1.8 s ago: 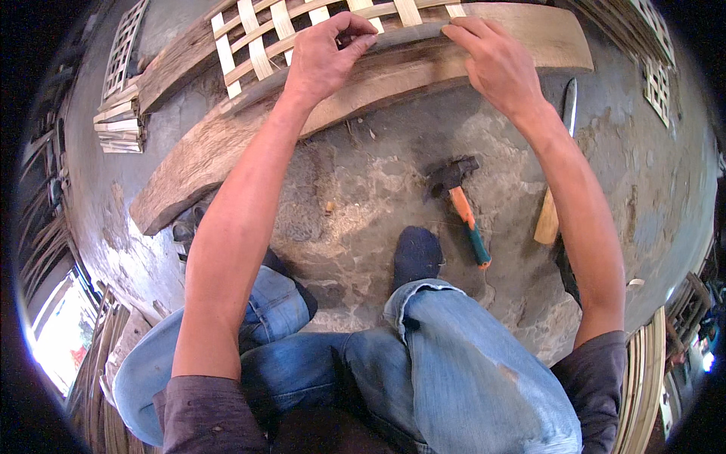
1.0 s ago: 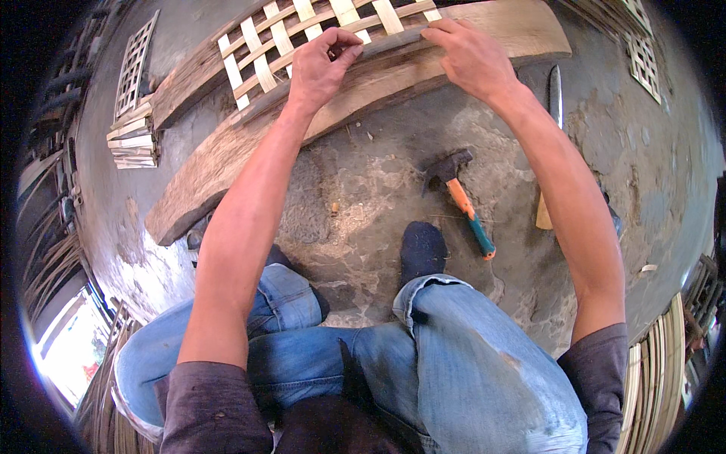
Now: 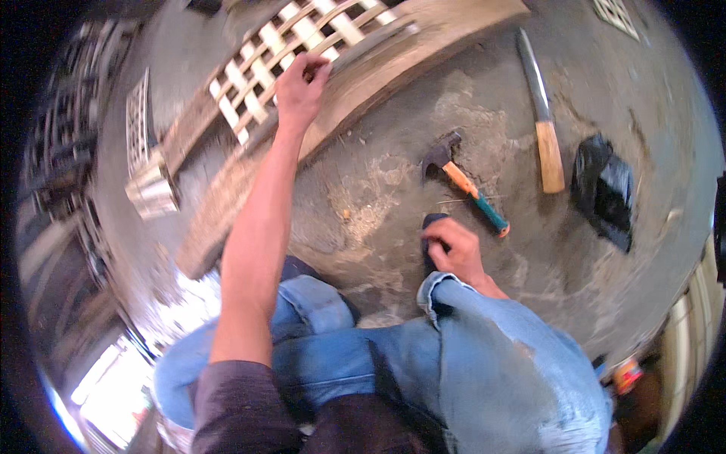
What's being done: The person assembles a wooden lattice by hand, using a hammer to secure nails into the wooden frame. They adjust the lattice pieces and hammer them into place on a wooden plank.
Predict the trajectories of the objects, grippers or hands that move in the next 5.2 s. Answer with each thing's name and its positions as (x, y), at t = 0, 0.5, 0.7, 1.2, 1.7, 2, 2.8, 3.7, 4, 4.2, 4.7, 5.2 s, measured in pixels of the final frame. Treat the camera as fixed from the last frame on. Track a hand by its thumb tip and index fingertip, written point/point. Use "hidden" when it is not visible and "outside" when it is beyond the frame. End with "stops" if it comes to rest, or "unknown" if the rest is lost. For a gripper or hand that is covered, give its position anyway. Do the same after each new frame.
claw hammer with orange and green handle: (462, 182) (462, 182) (462, 182) (462, 182) (454, 175) (458, 159) (361, 57) (364, 54) (381, 44) (410, 49) (422, 59) (428, 59)
woven bamboo lattice panel with dark edge strips: (293, 48) (303, 45) (301, 45) (300, 45) (301, 46) (296, 47) (289, 56) (289, 60) (282, 61) (282, 61) (285, 55) (288, 58)
left hand: (327, 66)/(322, 63) (323, 69)/(317, 68) (323, 69)/(317, 68) (326, 71)/(313, 60) (330, 72)/(317, 62) (333, 73)/(319, 62) (342, 74)/(322, 62) (343, 72)/(327, 61) (305, 63)/(285, 56) (223, 82)/(215, 81) (339, 68)/(335, 61) (339, 68)/(335, 65)
right hand: (434, 239)/(428, 231) (415, 256)/(414, 245) (415, 255)/(414, 245) (415, 255)/(413, 242) (453, 190)/(457, 170) (457, 167)/(461, 155) (360, 61)/(370, 64) (362, 58)/(372, 60) (372, 50)/(385, 50) (403, 58)/(408, 60) (417, 66)/(420, 66) (422, 68)/(424, 68)

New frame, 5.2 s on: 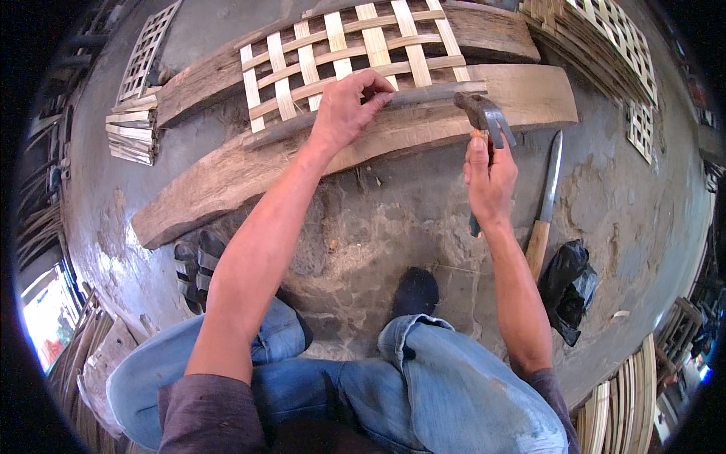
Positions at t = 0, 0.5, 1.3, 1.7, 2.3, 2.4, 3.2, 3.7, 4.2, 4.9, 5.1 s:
claw hammer with orange and green handle: (482, 133) (458, 119) (418, 91) (414, 94) (472, 96) (492, 87) hidden (530, 182) (522, 187) (508, 195) (508, 195)
woven bamboo lattice panel with dark edge strips: (346, 59) (345, 58) (344, 61) (345, 60) (344, 53) (338, 57) (349, 62) (349, 53) (356, 39) (361, 42) (362, 43)
left hand: (392, 96)/(389, 90) (390, 97)/(383, 83) (392, 101)/(379, 79) (392, 103)/(380, 81) (385, 105)/(383, 75) (379, 107)/(378, 79) (394, 117)/(392, 94) (381, 111)/(385, 91) (447, 77)/(456, 69) (453, 96)/(461, 89) (453, 97)/(461, 90)
right hand: (473, 139)/(471, 135) (453, 127)/(452, 128) (423, 107)/(432, 107) (426, 108)/(430, 105) (474, 115)/(469, 118) (489, 111)/(484, 118) outside (520, 198)/(529, 195) (494, 145)/(495, 141) (474, 116)/(475, 112) (474, 116)/(476, 113)

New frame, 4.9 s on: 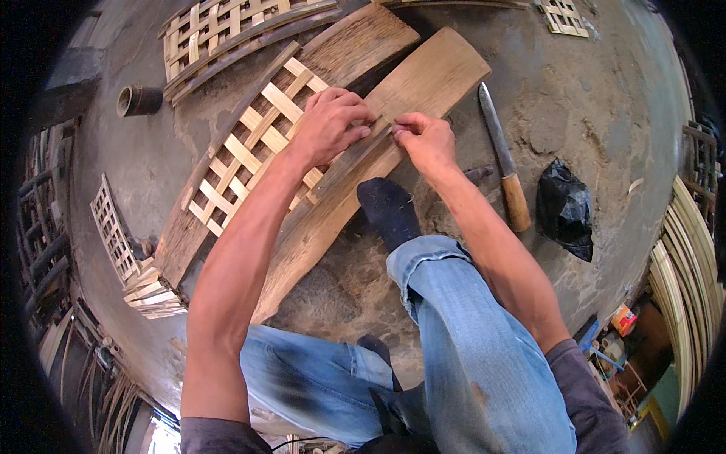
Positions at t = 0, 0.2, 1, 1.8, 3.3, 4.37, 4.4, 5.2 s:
woven bamboo lattice panel with dark edge strips: (265, 145) (267, 145) (265, 154) (275, 163) (277, 164) (278, 167) (278, 166) (263, 160)
left hand: (366, 133)/(369, 119) (367, 133)/(369, 119) (369, 129)/(368, 100) (317, 198)/(306, 197) (322, 208)/(314, 187) (313, 213)/(305, 192) (313, 213)/(305, 192) (296, 207)/(287, 184)
right hand: (396, 130)/(395, 123) (395, 130)/(396, 123) (382, 135)/(399, 127) (391, 128)/(411, 125) (398, 118)/(402, 111) (409, 129)/(383, 108) (409, 127)/(384, 108) (396, 111)/(372, 87)

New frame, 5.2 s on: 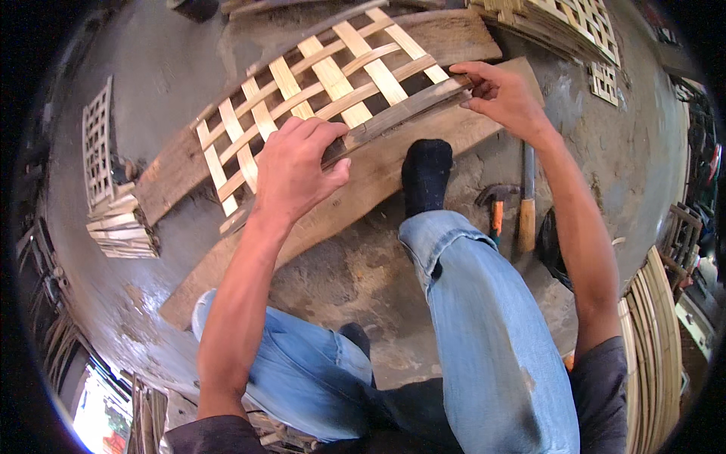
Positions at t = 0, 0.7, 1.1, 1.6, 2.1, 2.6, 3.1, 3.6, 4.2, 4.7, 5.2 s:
woven bamboo lattice panel with dark edge strips: (320, 100) (245, 24) (265, 30) (279, 53) (295, 127) (320, 144) (308, 109) (304, 108) (311, 111) (312, 115) (316, 115)
left hand: (339, 161)/(341, 132) (189, 6)/(233, 2) outside (226, 39)/(269, 24) (308, 196)/(304, 144) (369, 207)/(366, 184) (346, 179)/(350, 159) (337, 164)/(334, 146) (338, 178)/(336, 155) (414, 144)/(418, 116) (412, 148)/(413, 130)
right hand: (466, 105)/(453, 75) outside outside outside (481, 110)/(463, 65) (468, 142)/(459, 119) (448, 131)/(442, 110) (429, 125)/(426, 110) (435, 136)/(428, 107) (436, 137)/(441, 121) (439, 135)/(440, 126)

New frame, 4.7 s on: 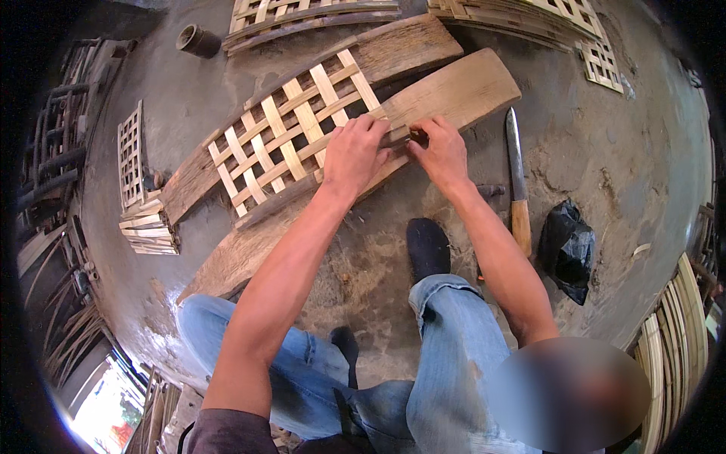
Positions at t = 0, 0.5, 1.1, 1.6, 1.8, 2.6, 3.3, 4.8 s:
claw hammer with orange and green handle: (485, 210) (485, 210) (485, 210) (485, 210) (485, 210) (485, 210) (477, 217) (350, 199)
left hand: (386, 152)/(386, 126) (386, 157)/(384, 140) (387, 157)/(383, 141) (317, 182)/(306, 177) (321, 180)/(308, 176) (333, 176)/(324, 171) (324, 183)/(313, 179) (323, 180)/(303, 143)
right hand: (412, 144)/(415, 129) (414, 143)/(415, 134) (398, 142)/(414, 141) (405, 140)/(425, 132) (409, 140)/(429, 134) (422, 136)/(443, 129) (478, 187)/(493, 188) (357, 205)/(369, 205)

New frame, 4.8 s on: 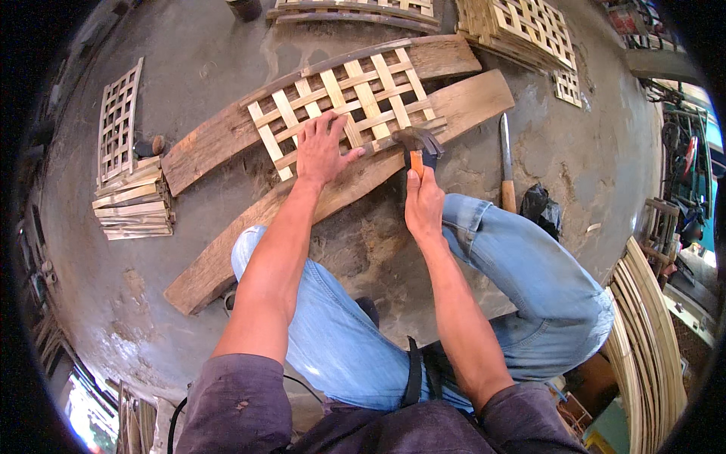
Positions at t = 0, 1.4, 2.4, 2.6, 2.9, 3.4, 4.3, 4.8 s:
claw hammer with orange and green handle: (416, 162) (419, 168) (412, 160) (399, 159) (409, 166) (471, 114) (488, 204) (505, 198)
left hand: (359, 153)/(346, 118) (358, 153)/(344, 121) (357, 153)/(343, 122) (356, 152)/(344, 122) (356, 151)/(343, 122) (355, 148)/(342, 120) (398, 148)/(400, 122) (414, 139)/(421, 111)
right hand: (412, 170)/(416, 172) (403, 172)/(411, 173) (398, 169)/(407, 171) (396, 174)/(404, 175) (395, 169)/(404, 173) (458, 116)/(466, 125) (475, 202)/(480, 193) (431, 135)/(433, 129)

